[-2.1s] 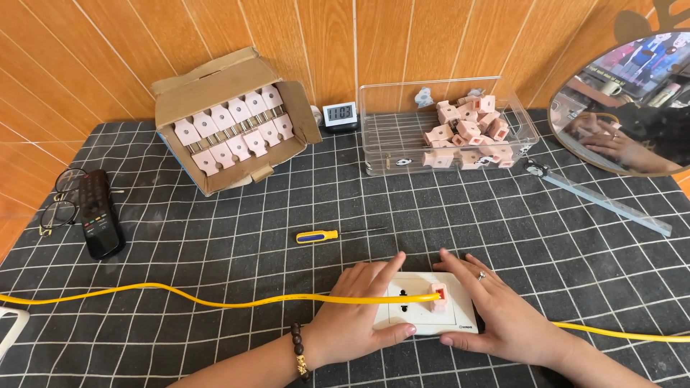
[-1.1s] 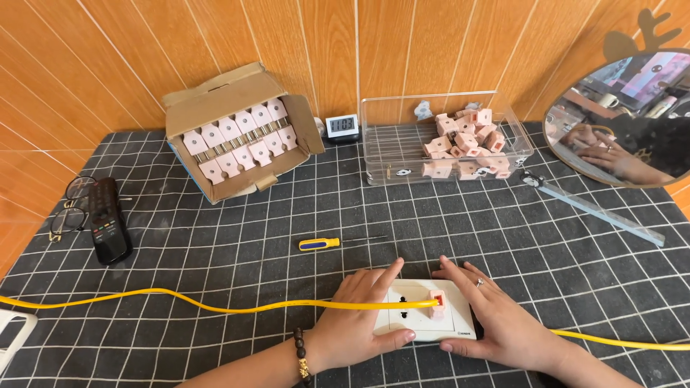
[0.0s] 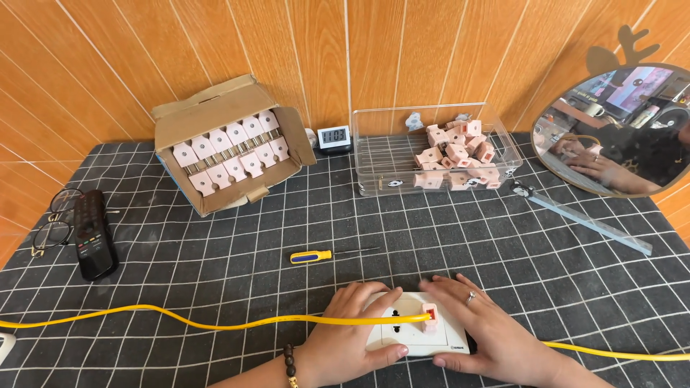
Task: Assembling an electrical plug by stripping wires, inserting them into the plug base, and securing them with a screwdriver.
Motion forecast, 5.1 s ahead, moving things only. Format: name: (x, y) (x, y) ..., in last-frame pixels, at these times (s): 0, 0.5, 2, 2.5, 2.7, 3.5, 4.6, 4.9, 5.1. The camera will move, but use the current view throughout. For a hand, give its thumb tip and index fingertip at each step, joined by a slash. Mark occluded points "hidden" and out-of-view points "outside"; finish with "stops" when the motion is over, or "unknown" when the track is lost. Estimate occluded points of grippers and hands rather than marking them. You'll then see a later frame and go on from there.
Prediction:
left hand: (404, 351)/(400, 291) (404, 350)/(399, 291) (404, 350)/(402, 292) (405, 348)/(403, 291) (407, 350)/(391, 273) (404, 351)/(400, 284) (404, 351)/(401, 294) (405, 350)/(394, 277) (404, 352)/(400, 293)
right hand: (432, 363)/(421, 288) (433, 363)/(424, 287) (434, 361)/(422, 289) (433, 360)/(421, 291) (431, 358)/(436, 271) (432, 363)/(424, 288) (431, 364)/(422, 288) (433, 366)/(433, 274) (432, 364)/(419, 292)

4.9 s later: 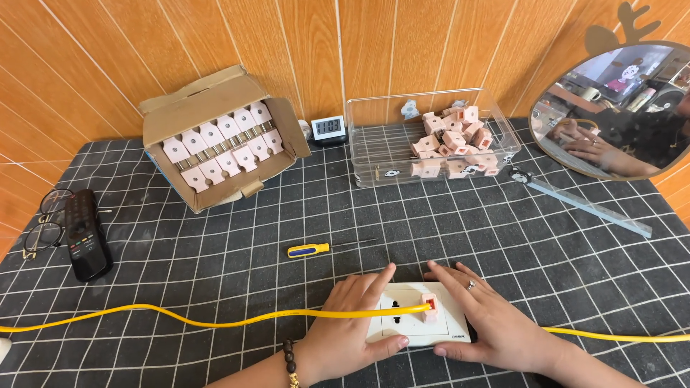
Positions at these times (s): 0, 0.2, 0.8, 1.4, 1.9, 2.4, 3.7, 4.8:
left hand: (406, 340)/(393, 267) (405, 342)/(400, 283) (404, 341)/(399, 281) (406, 340)/(395, 270) (406, 341)/(394, 270) (406, 341)/(390, 266) (406, 340)/(389, 267) (405, 340)/(397, 272)
right hand: (435, 355)/(432, 264) (433, 353)/(419, 282) (433, 353)/(418, 283) (435, 353)/(434, 265) (436, 354)/(432, 268) (434, 353)/(432, 264) (434, 354)/(427, 271) (433, 354)/(422, 278)

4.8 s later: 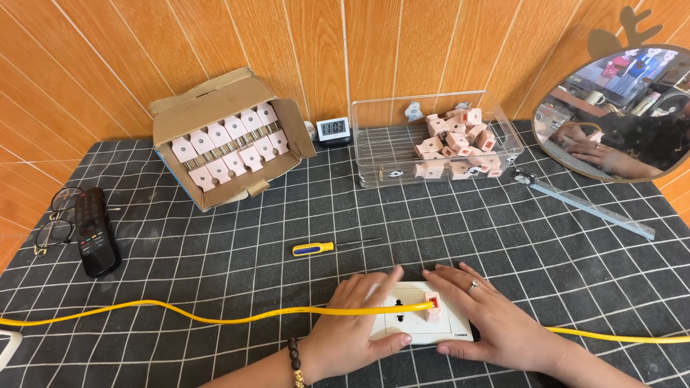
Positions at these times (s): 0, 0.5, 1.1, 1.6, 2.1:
white power socket block: (418, 314) (419, 313) (415, 318) (438, 272) (494, 232)
pink plug with yellow cable: (431, 306) (431, 306) (430, 322) (386, 264) (383, 253)
left hand: (409, 337)/(401, 270) (409, 338)/(396, 267) (422, 382)/(445, 346) (400, 322)/(380, 265) (395, 312)/(378, 254)
right hand: (436, 352)/(425, 277) (436, 351)/(425, 278) (432, 356)/(426, 295) (449, 316)/(464, 246) (484, 258)/(541, 199)

